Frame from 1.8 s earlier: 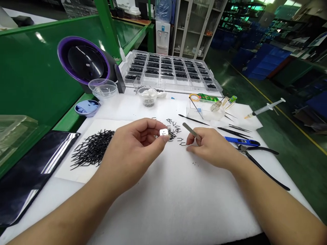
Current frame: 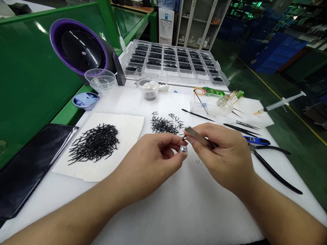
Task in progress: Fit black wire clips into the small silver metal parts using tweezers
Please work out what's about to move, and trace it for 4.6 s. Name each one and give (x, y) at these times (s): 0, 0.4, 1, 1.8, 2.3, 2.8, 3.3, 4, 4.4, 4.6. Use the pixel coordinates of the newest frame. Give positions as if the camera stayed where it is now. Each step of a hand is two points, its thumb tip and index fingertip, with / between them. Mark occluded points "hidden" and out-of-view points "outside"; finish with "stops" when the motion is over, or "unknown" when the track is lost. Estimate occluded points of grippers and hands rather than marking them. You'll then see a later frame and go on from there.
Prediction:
metal tweezers: (200, 138) (225, 143) (223, 149) (217, 157) (213, 160) (213, 164) (212, 163) (212, 164) (211, 165) (210, 168)
black wire clip: (184, 138) (188, 141) (186, 145) (182, 147) (178, 148) (177, 151) stops
left hand: (187, 152)/(187, 155) (187, 152)/(189, 156) (187, 154)/(191, 154) (182, 157)/(192, 157) (175, 157)/(181, 164) (173, 156)/(185, 160) (177, 156)/(186, 160) (177, 156)/(185, 161) (179, 158)/(188, 160) (179, 158)/(189, 159)
right hand: (194, 141)/(183, 140) (197, 144)/(186, 138) (197, 149)/(179, 144) (193, 151)/(182, 148) (188, 153)/(176, 152) (188, 155)/(175, 155) (189, 155)/(174, 154) (189, 155)/(175, 154) (190, 155)/(177, 152) (189, 155)/(177, 152)

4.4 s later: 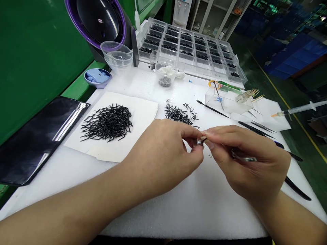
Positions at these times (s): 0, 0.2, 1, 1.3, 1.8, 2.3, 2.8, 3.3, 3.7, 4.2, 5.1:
metal tweezers: (242, 158) (240, 161) (264, 119) (250, 123) (253, 126) (257, 124) (263, 127) (254, 136) (246, 122) (285, 111) (286, 120)
small silver metal part: hidden hidden hidden hidden hidden hidden hidden hidden hidden (236, 127) (225, 124)
black wire clip: (203, 140) (203, 141) (220, 125) (210, 126) (208, 127) (209, 132) (211, 131) (209, 129) (214, 123) (200, 123) (210, 131)
left hand: (198, 147)/(206, 152) (198, 147)/(208, 150) (202, 138)/(200, 132) (210, 131)/(208, 138) (201, 133)/(201, 138) (201, 134)/(201, 142) (204, 134)/(204, 144) (205, 135)/(201, 142) (214, 131)/(206, 132) (204, 124)/(194, 129) (201, 133)/(208, 139)
right hand: (211, 146)/(205, 139) (210, 146)/(204, 140) (222, 124)/(221, 121) (216, 124)/(213, 125) (213, 133)/(216, 128) (213, 135)/(218, 133) (213, 139)/(224, 136) (213, 135)/(210, 135) (214, 128)/(219, 142) (252, 109)/(234, 114) (231, 125)/(224, 115)

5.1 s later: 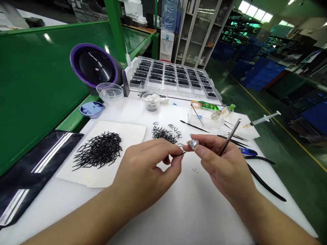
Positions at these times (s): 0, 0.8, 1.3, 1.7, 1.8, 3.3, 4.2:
metal tweezers: (228, 139) (223, 145) (222, 145) (223, 147) (224, 147) (228, 145) (222, 126)
small silver metal part: (193, 144) (188, 151) (186, 151) (186, 152) (186, 152) (190, 151) (204, 136)
left hand: (176, 153)/(182, 157) (176, 155)/(181, 158) (177, 155)/(181, 158) (177, 157)/(181, 161) (177, 158)/(181, 161) (184, 158)/(189, 168) (177, 155)/(170, 161)
right hand: (195, 145)/(193, 136) (191, 152)/(187, 144) (189, 154)/(189, 146) (187, 155)/(186, 148) (187, 155)/(186, 148) (192, 154)/(190, 146) (204, 136)/(203, 135)

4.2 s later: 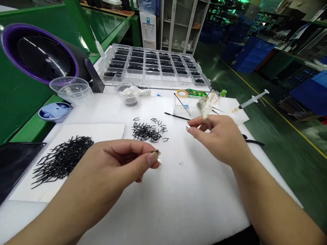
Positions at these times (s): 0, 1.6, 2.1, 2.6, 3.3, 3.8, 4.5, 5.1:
metal tweezers: (205, 114) (192, 122) (202, 134) (220, 157) (205, 152) (216, 152) stops
small silver metal part: (159, 163) (159, 163) (157, 165) (161, 162) (166, 168) (169, 170) stops
left hand: (154, 154)/(149, 161) (145, 180)/(153, 160) (151, 165)/(157, 169) (158, 163)/(160, 165) (163, 173)/(167, 171) (165, 172)/(171, 173) (167, 172)/(171, 173) (169, 172)/(174, 170)
right hand: (187, 128)/(187, 127) (188, 125)/(183, 133) unknown

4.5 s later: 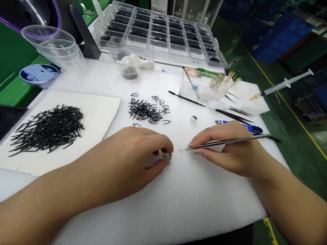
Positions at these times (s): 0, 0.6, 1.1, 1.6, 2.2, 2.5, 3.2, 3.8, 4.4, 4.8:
metal tweezers: (225, 142) (225, 141) (237, 157) (235, 160) (228, 185) (229, 183) (228, 145) (226, 146) (240, 158) (237, 160)
small silver metal part: (167, 156) (169, 155) (172, 155) (171, 154) (170, 146) (169, 146) (169, 148) stops
left hand: (163, 157)/(169, 159) (166, 157)/(172, 156) (172, 158)/(175, 158) (172, 158)/(176, 158) (172, 150)/(180, 147) (171, 152)/(183, 149) (171, 154)/(174, 146) (173, 154)/(176, 148) (174, 152)/(176, 157) (173, 153)/(178, 155)
right hand: (197, 150)/(194, 153) (196, 151)/(193, 154) (193, 161)/(188, 163) (191, 161)/(186, 162) (188, 168)/(178, 159) (186, 168)/(179, 160) (195, 151)/(193, 152) (194, 151)/(192, 154) (196, 155)/(192, 157) (190, 154)/(185, 158)

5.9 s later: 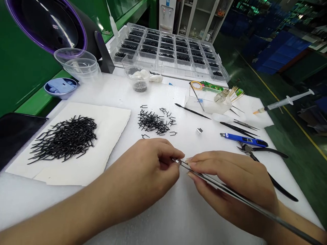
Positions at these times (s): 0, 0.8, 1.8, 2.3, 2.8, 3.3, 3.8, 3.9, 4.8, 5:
metal tweezers: (245, 201) (233, 165) (252, 176) (248, 176) (248, 183) (249, 204) (235, 162) (235, 164) (231, 165) (230, 166)
left hand: (184, 165)/(189, 171) (178, 164)/(188, 160) (183, 164)/(185, 162) (185, 167)/(187, 165) (186, 167)/(187, 165) (181, 168)/(188, 167) (179, 167)/(183, 163) stops
right hand: (197, 174)/(189, 175) (203, 166)/(198, 168) (203, 166)/(198, 171) (200, 167)/(196, 173) (201, 167)/(195, 175) (198, 176)/(194, 182) (204, 165)/(199, 167) (203, 166)/(199, 168) (202, 169)/(197, 169) (202, 168)/(196, 169)

